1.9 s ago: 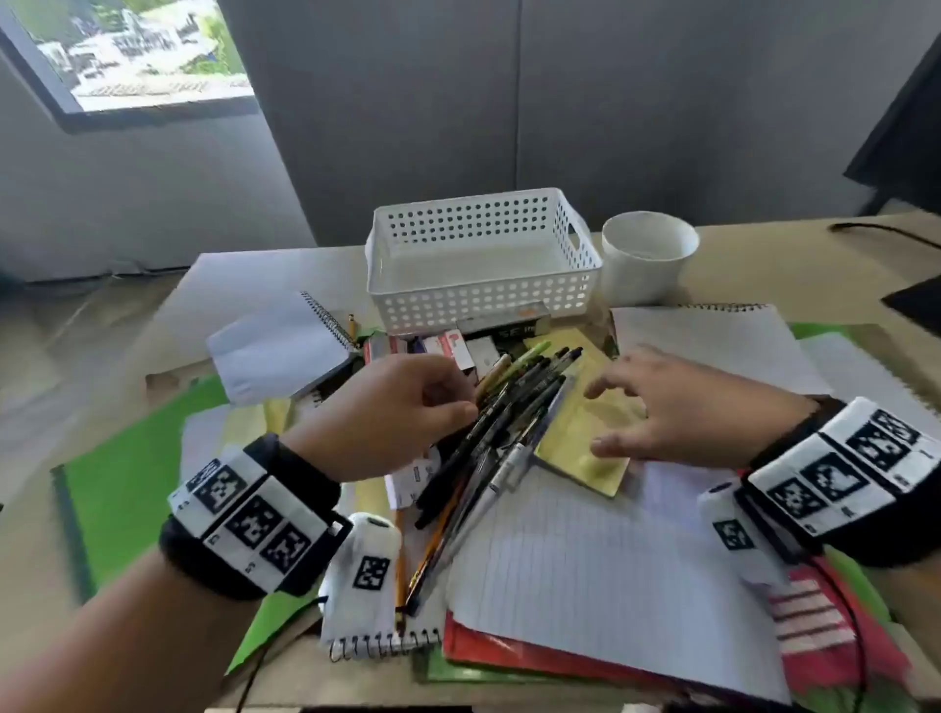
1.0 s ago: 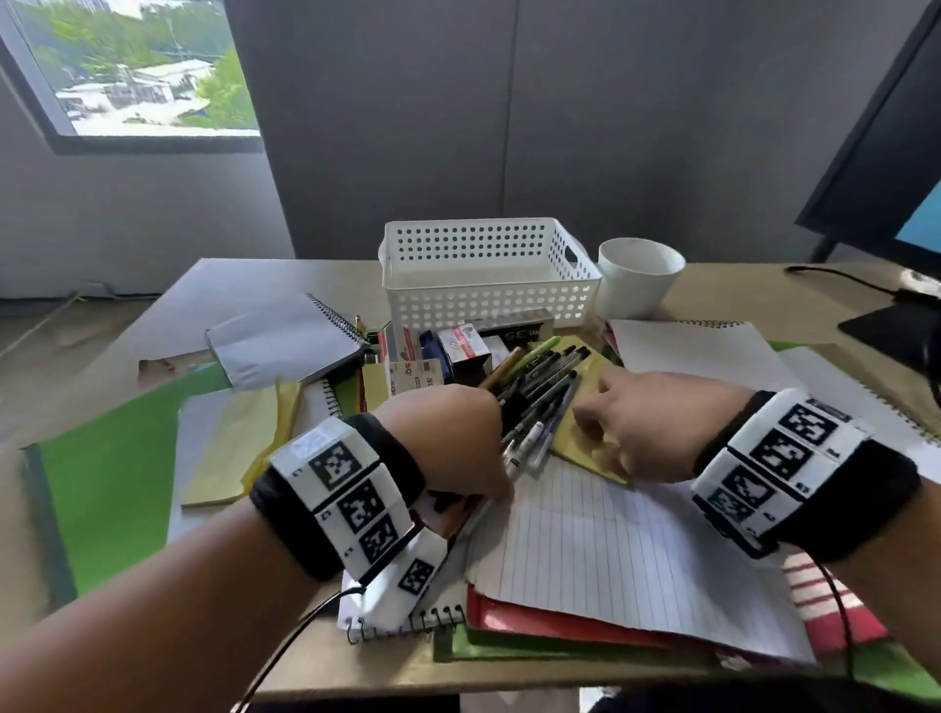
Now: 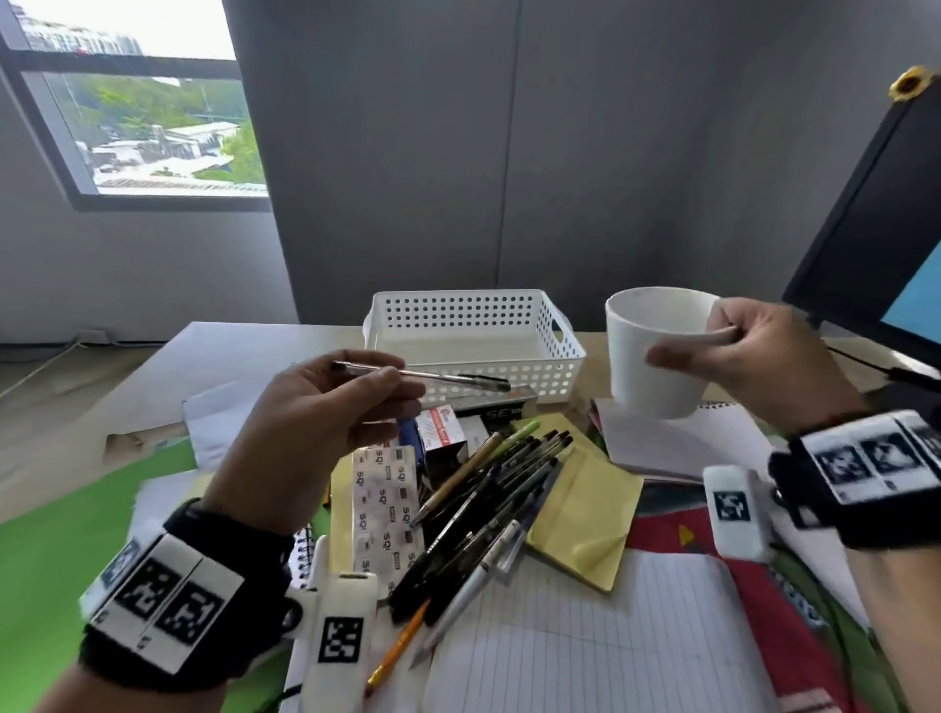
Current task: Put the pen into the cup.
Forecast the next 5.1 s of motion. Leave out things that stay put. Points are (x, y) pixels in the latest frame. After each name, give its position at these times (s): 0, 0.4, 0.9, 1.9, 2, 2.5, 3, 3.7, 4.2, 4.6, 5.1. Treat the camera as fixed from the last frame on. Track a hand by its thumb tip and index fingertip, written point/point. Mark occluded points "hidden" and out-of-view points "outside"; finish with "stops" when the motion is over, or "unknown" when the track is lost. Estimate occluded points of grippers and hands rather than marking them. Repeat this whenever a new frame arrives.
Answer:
white cup: (662, 350) (654, 523) (696, 529) (696, 535) (701, 537) (694, 533) stops
clear pen with black cap: (422, 375) (598, 485) (653, 507) (675, 510) (681, 511) (675, 508) hidden hidden hidden hidden hidden
white pen: (470, 585) (470, 585) (496, 556) (656, 488) (658, 488) (652, 492) (671, 505) (657, 493) stops
light blue pen: (531, 517) (531, 517) (531, 517) (531, 517) (531, 517) (539, 417) (738, 505) (731, 506) (736, 508) (734, 508) (742, 513)
clear pen with black cap: hidden hidden hidden hidden hidden hidden hidden hidden hidden (557, 385) (647, 493)
left hand: (389, 374)/(400, 365) (569, 471)/(541, 416) (487, 597)/(452, 571) (540, 547)/(503, 535) (551, 582)/(503, 561) (521, 511)/(503, 506) (650, 497)/(653, 473) (510, 550)/(461, 519) (482, 519)/(459, 508) (550, 371)/(549, 378) (533, 494)/(512, 489)
right hand: (645, 356)/(706, 360) (678, 587)/(676, 414) (720, 587)/(714, 431) (745, 621)/(725, 437) (745, 625)/(728, 440) (729, 615)/(723, 441) (702, 594)/(726, 438) (707, 601)/(723, 440) (736, 619)/(726, 437) (730, 608)/(730, 437) (700, 583)/(736, 433)

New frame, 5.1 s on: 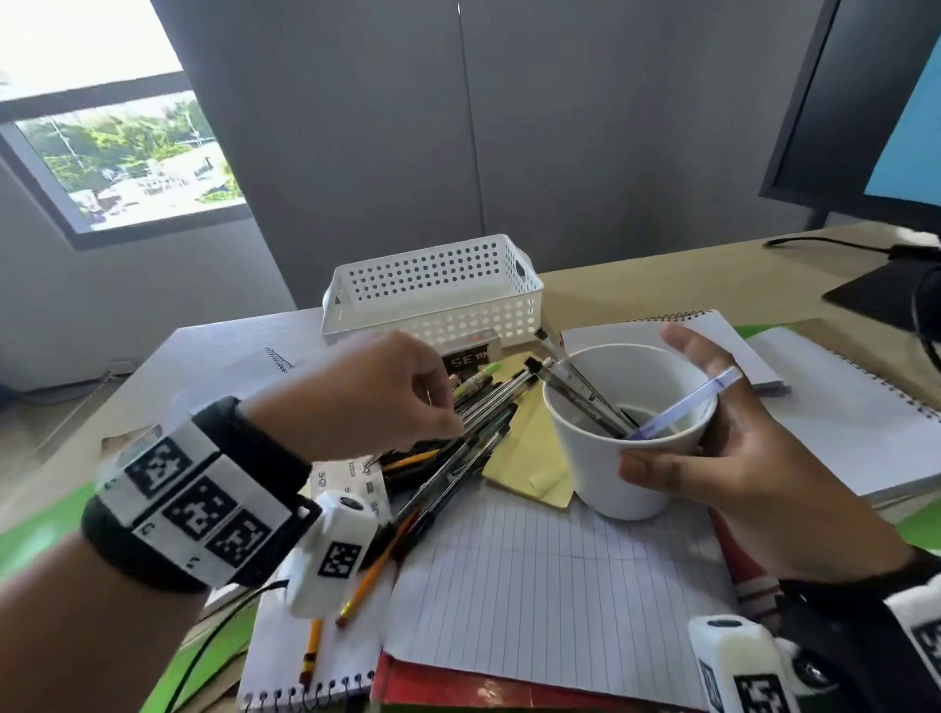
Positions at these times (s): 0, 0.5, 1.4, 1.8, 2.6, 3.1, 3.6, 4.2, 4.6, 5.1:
white cup: (628, 431) (628, 430) (627, 433) (627, 432) (629, 456) (628, 431) stops
light blue pen: (684, 404) (684, 403) (681, 403) (680, 404) (697, 393) (561, 383) (558, 388) stops
clear pen with black cap: hidden (455, 416) (576, 389) (577, 389) hidden hidden hidden hidden hidden hidden
clear pen with black cap: hidden hidden hidden (416, 465) (522, 420) (600, 387) (588, 371) stops
clear pen with black cap: hidden hidden hidden hidden hidden hidden hidden (456, 273) (581, 384) (579, 383)
teal pen: hidden hidden hidden hidden hidden hidden hidden (485, 434) (485, 434) (477, 405)
left hand: (470, 420)/(448, 418) (460, 427)/(446, 442) (468, 467)/(440, 460) (451, 408)/(441, 418) (695, 414)/(696, 374) (564, 355)/(574, 343) (459, 452)/(432, 451) (503, 347)/(502, 349) (512, 288)/(520, 333) (495, 425)/(467, 443)
right hand: (623, 472)/(664, 322) (636, 476)/(659, 328) (645, 488)/(661, 325) (623, 479)/(654, 337) (620, 469)/(651, 335) (639, 474)/(663, 331) (632, 475)/(640, 346) (626, 476)/(653, 341) (629, 474)/(644, 346) (635, 478)/(642, 349)

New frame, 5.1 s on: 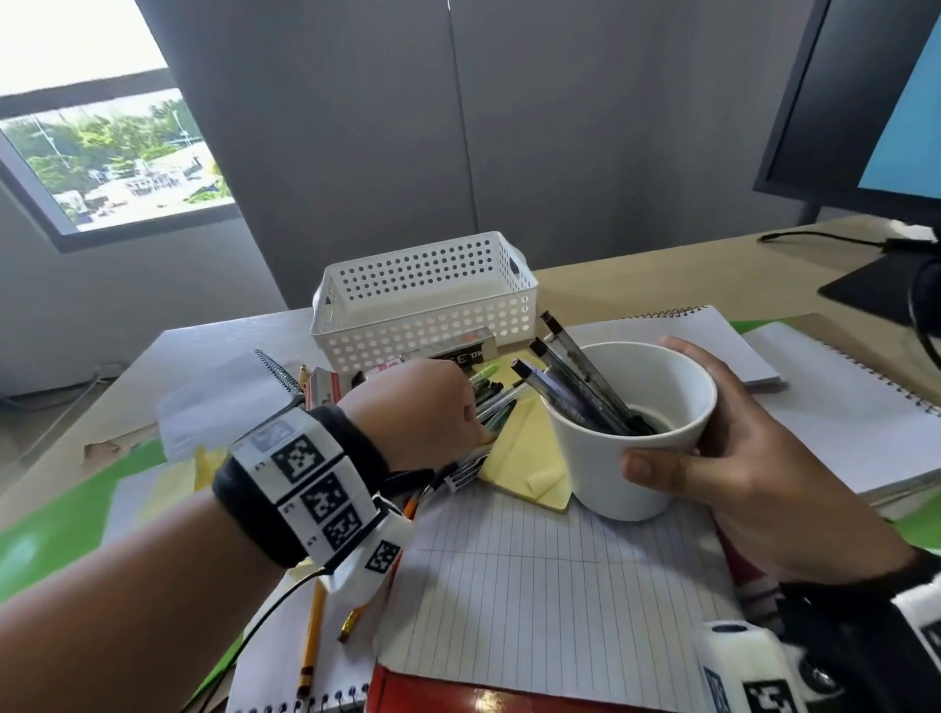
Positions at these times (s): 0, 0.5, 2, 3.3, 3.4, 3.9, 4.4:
white cup: (628, 431) (628, 431) (258, 357) (290, 362) stops
light blue pen: (556, 395) (557, 395) (179, 317) (215, 314) (213, 314) (219, 313) (223, 314)
teal pen: (473, 406) (466, 380) (225, 295) (254, 306) stops
tan pen: (398, 437) (398, 437) (425, 429) (303, 306) stops
lime green pen: (462, 394) (462, 394) (462, 394) (462, 394) (462, 394) (437, 297) (354, 259)
left hand: (491, 426)/(462, 444) (465, 378)/(457, 392) (244, 347)/(274, 311) (280, 378)/(286, 313) (282, 378)/(287, 313) stops
right hand: (636, 480)/(640, 347) (638, 475)/(645, 345) (443, 392)/(420, 388) (483, 362)/(468, 376) (476, 352)/(456, 362) (452, 253)/(427, 258) (346, 224)/(304, 191)

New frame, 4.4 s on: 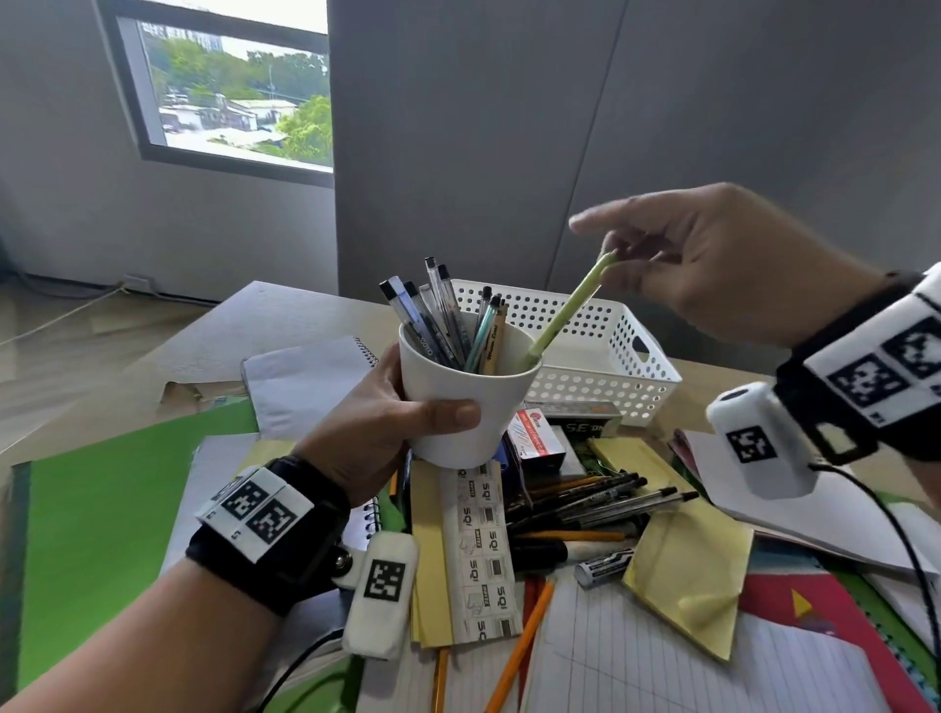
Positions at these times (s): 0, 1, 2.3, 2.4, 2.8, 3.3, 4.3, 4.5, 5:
teal pen: (482, 334) (477, 331) (476, 331) (477, 332) (479, 332) (476, 333) (476, 333) (477, 334) (456, 328)
lime green pen: (569, 309) (504, 326) (504, 325) (504, 325) (507, 327) (506, 325) (506, 324) (507, 325) (507, 338)
dark patterned pen: hidden (573, 487) (613, 322) (614, 265) (539, 339) (517, 335) stops
clear pen with black cap: hidden hidden (590, 503) (590, 503) (590, 503) (584, 507) (610, 443) (634, 284) (520, 348)
right hand: (601, 279)/(571, 230) (637, 489)/(627, 479) (662, 301)/(655, 280) (667, 236)/(679, 202) (569, 313)/(530, 292) (632, 501)/(614, 492) (640, 435)/(632, 426) (684, 251)/(697, 205) (567, 339)/(547, 306)

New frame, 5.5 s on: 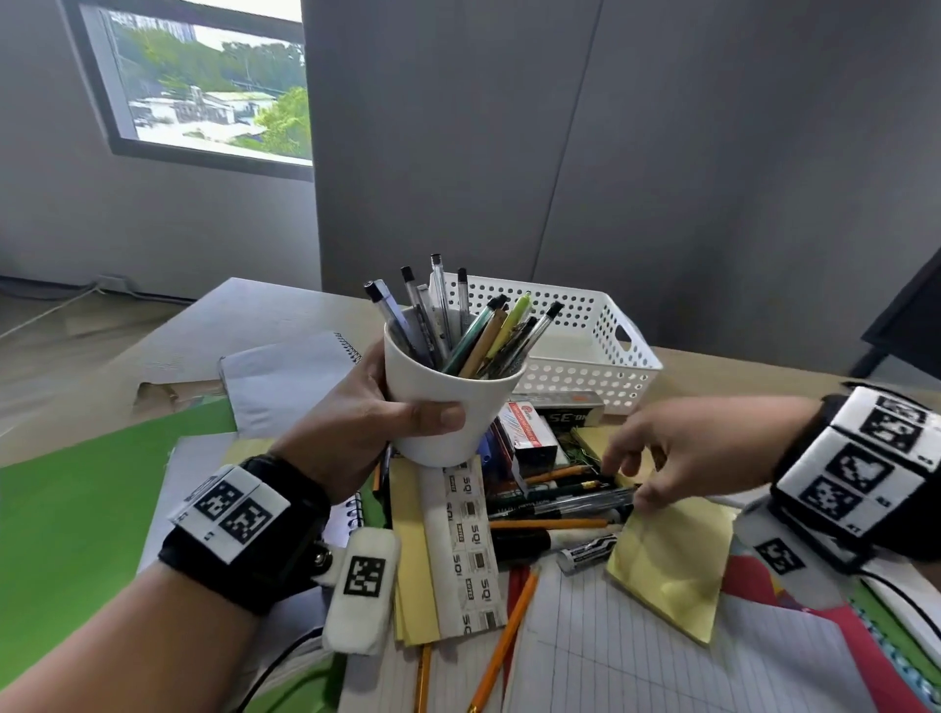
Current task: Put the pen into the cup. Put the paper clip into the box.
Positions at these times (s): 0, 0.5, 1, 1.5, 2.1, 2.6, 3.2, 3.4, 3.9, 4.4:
white cup: (451, 390) (448, 390) (449, 390) (452, 391) (451, 391) (452, 392) (429, 367) (480, 375) (706, 295) (684, 374)
light blue pen: (398, 319) (397, 319) (397, 319) (401, 318) (400, 319) (401, 318) (376, 279) hidden hidden hidden
teal pen: (472, 335) (470, 334) (470, 337) (471, 338) (472, 338) (474, 337) (360, 294) hidden hidden hidden
tan pen: (482, 344) (482, 343) (482, 344) (484, 345) (485, 344) (485, 346) (453, 298) hidden hidden hidden
lime green pen: (506, 329) (504, 328) (505, 330) (508, 330) (509, 328) (511, 330) (477, 275) (565, 264) (747, 242) (697, 334)
clear pen with black cap: (570, 506) (618, 420) (574, 307) (523, 355) (527, 354) (528, 355) hidden hidden hidden hidden
clear pen with black cap: (613, 502) (613, 502) (613, 502) (613, 502) (633, 343) (539, 337) (490, 302) hidden hidden hidden
left hand: (456, 417)/(452, 331) (455, 418)/(451, 332) (459, 420)/(452, 333) (457, 420)/(453, 333) (457, 420)/(453, 335) (459, 421)/(455, 333) (449, 373)/(432, 315) (436, 338)/(465, 304) (389, 368)/(397, 352) (381, 339)/(382, 311)
right hand: (628, 507)/(600, 482) (652, 392)/(632, 383) (616, 287)/(641, 244) (616, 399)/(605, 402) (694, 350)/(668, 348) (574, 300)/(550, 305) (496, 406)/(494, 327) (496, 410)/(524, 363) (700, 325)/(744, 306) (706, 373)/(722, 358)

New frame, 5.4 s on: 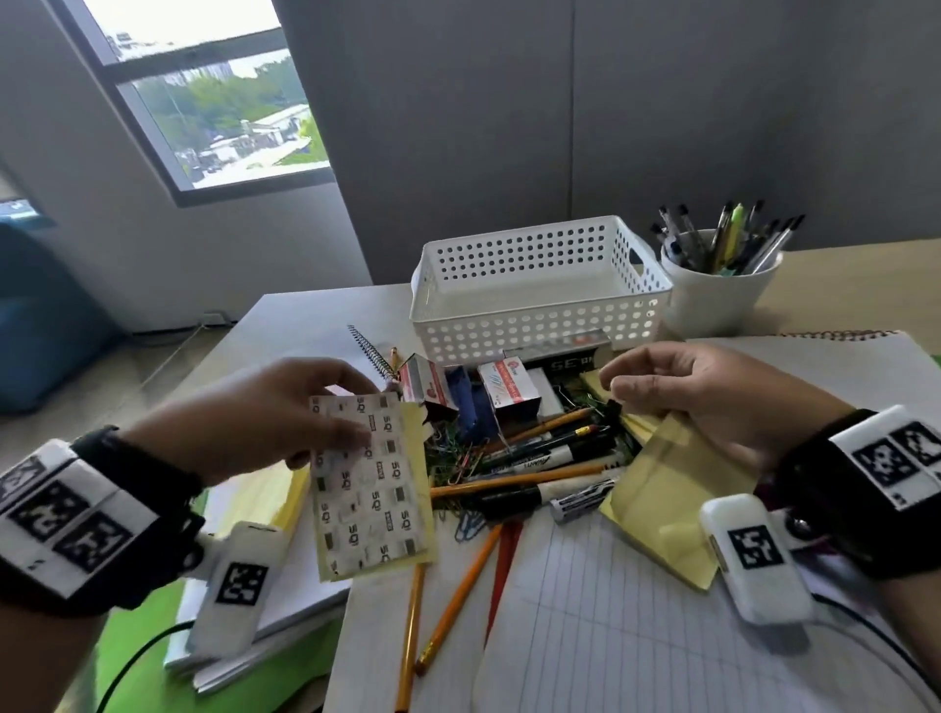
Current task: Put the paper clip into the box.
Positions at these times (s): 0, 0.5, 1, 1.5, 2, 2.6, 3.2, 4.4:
yellow sticky pad with printed backing: (370, 485) (318, 482) (340, 490) stops
small red and white paper clip box: (428, 385) (428, 385) (428, 385) (433, 399) (387, 371) (369, 367) (403, 360) (346, 356)
left hand: (380, 446)/(374, 417) (329, 461)/(325, 408) (459, 404)/(430, 327) (454, 428)/(459, 382) (386, 344)/(422, 351) (367, 351)/(373, 313) (407, 390)/(423, 337) (319, 319)/(356, 303)
right hand: (619, 394)/(600, 384) (631, 401)/(601, 383) (622, 399)/(603, 384) (610, 387)/(600, 386) (629, 372)/(608, 352) (339, 373)/(384, 345) (446, 334)/(404, 331) (458, 464)/(414, 470)

